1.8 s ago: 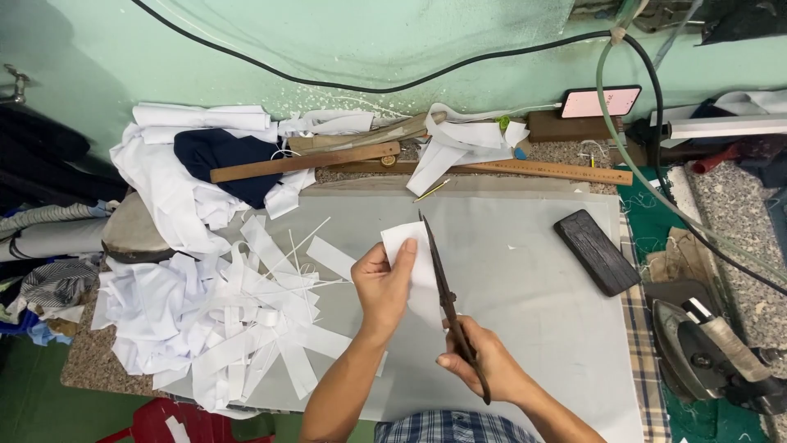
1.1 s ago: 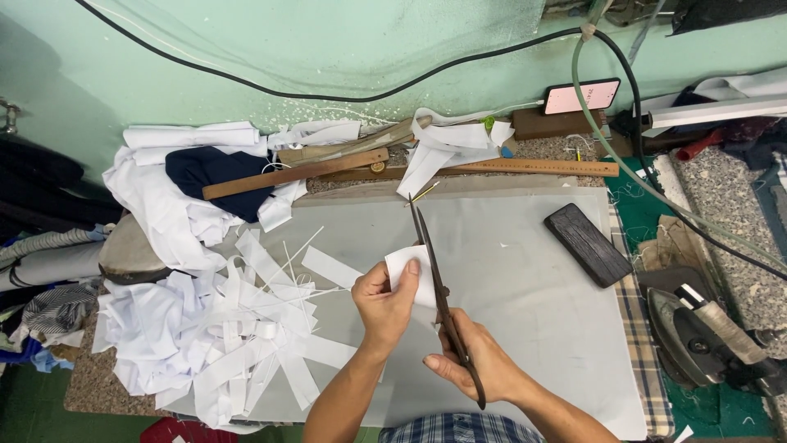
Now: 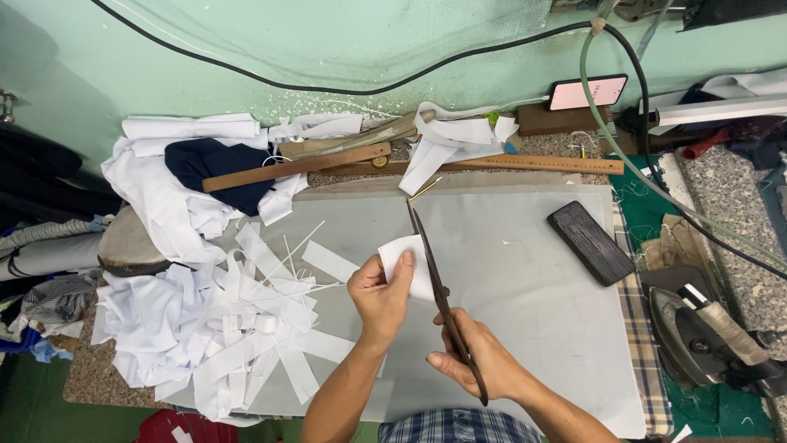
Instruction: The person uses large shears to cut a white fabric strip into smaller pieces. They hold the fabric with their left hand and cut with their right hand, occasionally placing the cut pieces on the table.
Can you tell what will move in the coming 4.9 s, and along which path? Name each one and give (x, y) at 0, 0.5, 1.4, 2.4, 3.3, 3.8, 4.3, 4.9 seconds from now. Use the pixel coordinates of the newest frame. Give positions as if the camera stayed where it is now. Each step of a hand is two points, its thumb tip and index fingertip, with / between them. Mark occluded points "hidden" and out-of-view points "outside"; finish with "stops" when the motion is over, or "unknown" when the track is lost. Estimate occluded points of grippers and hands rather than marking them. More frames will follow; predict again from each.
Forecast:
right hand: (429, 357)/(435, 328) (429, 353)/(436, 331) (429, 352)/(436, 330) (429, 359)/(429, 316) (429, 346)/(438, 327) (433, 340)/(442, 323) (437, 337)/(444, 322) (442, 336)/(450, 320)

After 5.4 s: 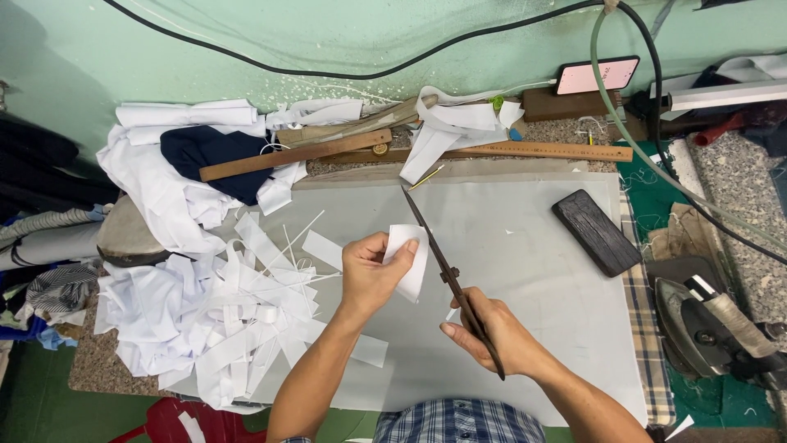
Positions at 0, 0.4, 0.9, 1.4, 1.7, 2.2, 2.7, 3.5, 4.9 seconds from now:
white fabric strip: (408, 257) (406, 257) (402, 256) (395, 256) (390, 256) (382, 256) (378, 258) stops
left hand: (413, 243)/(400, 265) (413, 243)/(399, 264) (412, 242)/(374, 262) (406, 244)/(371, 260) (404, 244)/(377, 261) (399, 248)/(374, 261) (396, 249)/(377, 259) (394, 251)/(380, 260) (393, 247)/(382, 255)

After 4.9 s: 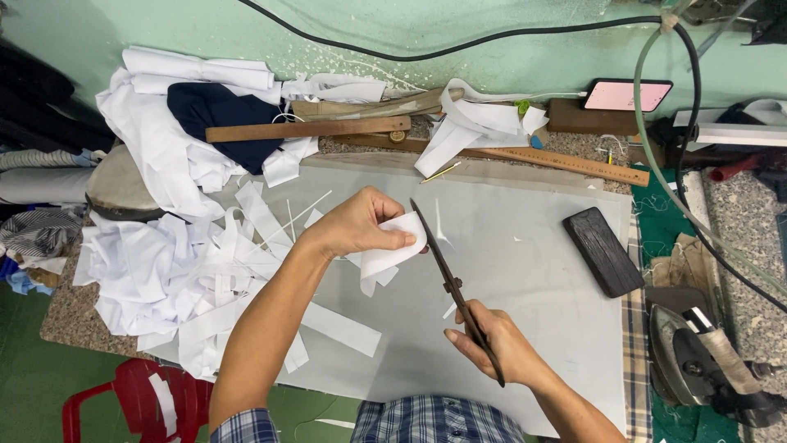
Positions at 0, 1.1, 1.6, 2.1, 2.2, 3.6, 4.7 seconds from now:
large dark metal shears: (454, 289) (483, 269) (502, 277) (540, 253) (521, 256) (459, 299) (456, 300)
white fabric strip: (332, 325) (330, 319) (450, 319) (436, 297) (414, 277) (394, 234) (394, 236)
left hand: (413, 241)/(400, 247) (370, 351)/(361, 313) (455, 326)/(429, 329) (437, 283)/(451, 290) (410, 268)/(432, 264) (421, 223)/(424, 209) (418, 226)/(422, 212)
right hand: (449, 334)/(461, 327) (470, 311)/(482, 304) (459, 334)/(483, 311) (493, 298)/(517, 282) (478, 308)/(499, 291) (450, 355)/(446, 330) (448, 354)/(446, 328)

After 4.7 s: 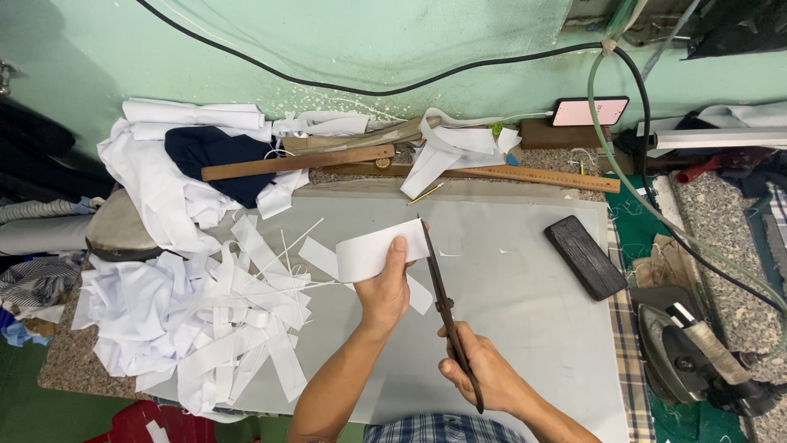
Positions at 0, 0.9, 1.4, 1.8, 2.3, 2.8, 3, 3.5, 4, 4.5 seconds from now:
white fabric strip: (380, 251) (381, 252) (397, 272) (396, 274) (394, 273) (391, 270) (390, 268) (389, 263) (387, 260) (386, 253)
left hand: (401, 240)/(404, 228) (403, 241)/(408, 229) (418, 262)/(421, 247) (419, 265)/(420, 249) (420, 265)/(423, 247) (418, 263)/(421, 247) (417, 262)/(415, 258) (417, 262)/(412, 263) stops
right hand: (440, 361)/(438, 338) (440, 357)/(444, 345) (435, 359)/(437, 327) (435, 356)/(439, 330) (436, 353)/(441, 331) (439, 350)/(444, 330) (440, 348)/(445, 330) (444, 345)/(451, 330) stops

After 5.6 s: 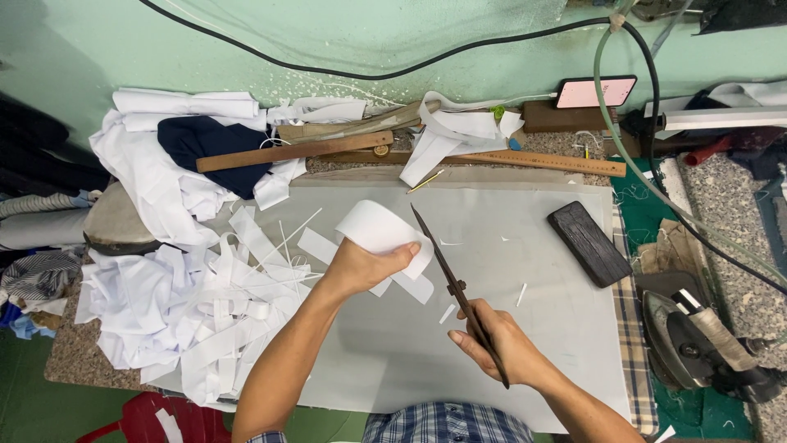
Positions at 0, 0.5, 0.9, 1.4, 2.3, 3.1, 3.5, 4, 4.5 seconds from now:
large dark metal shears: (457, 290) (457, 290) (458, 291) (456, 292) (456, 291) (491, 241) (479, 265) (446, 293) (445, 295)
white fabric strip: (385, 231) (383, 228) (383, 227) (382, 225) (384, 223) (443, 278) (433, 289) (412, 265) (407, 256)
left hand: (414, 248)/(405, 251) (413, 246)/(403, 248) (413, 246)/(403, 245) (410, 245)/(396, 248) (407, 246)/(401, 241) (448, 346)/(455, 320) (438, 270)/(439, 281) (404, 239)/(402, 263) (405, 231)/(413, 229)
right hand: (453, 335)/(460, 322) (455, 333)/(461, 323) (455, 334)/(462, 323) (456, 334)/(461, 323) (457, 332)/(463, 323) (458, 294)/(476, 281) (452, 317)/(464, 290) (442, 358)/(440, 327) (437, 348)/(442, 328)

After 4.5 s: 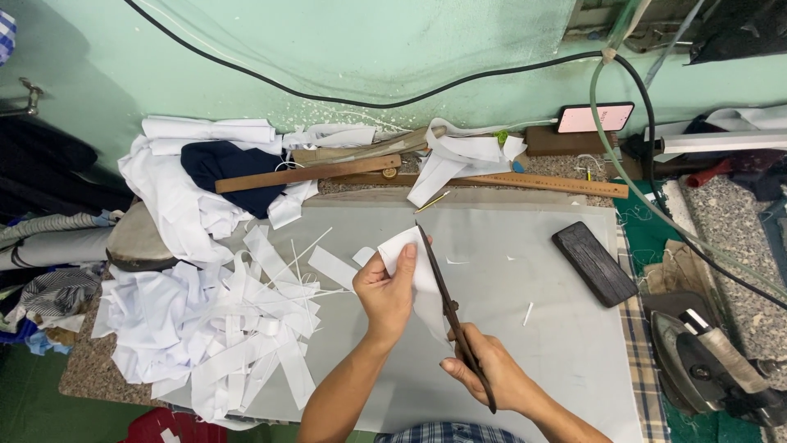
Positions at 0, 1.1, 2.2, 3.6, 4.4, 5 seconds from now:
large dark metal shears: (451, 311) (450, 311) (451, 302) (452, 295) (457, 293) (459, 293)
left hand: (413, 247)/(420, 246) (409, 247)/(414, 264) (425, 263)/(407, 295) (423, 258)/(418, 277) (424, 257)/(404, 281) (424, 256)/(397, 278)
right hand: (444, 363)/(449, 344) (444, 354)/(449, 342) (437, 359)/(443, 331) (446, 342)/(453, 328) (453, 339)/(461, 327) (454, 340)/(461, 326)

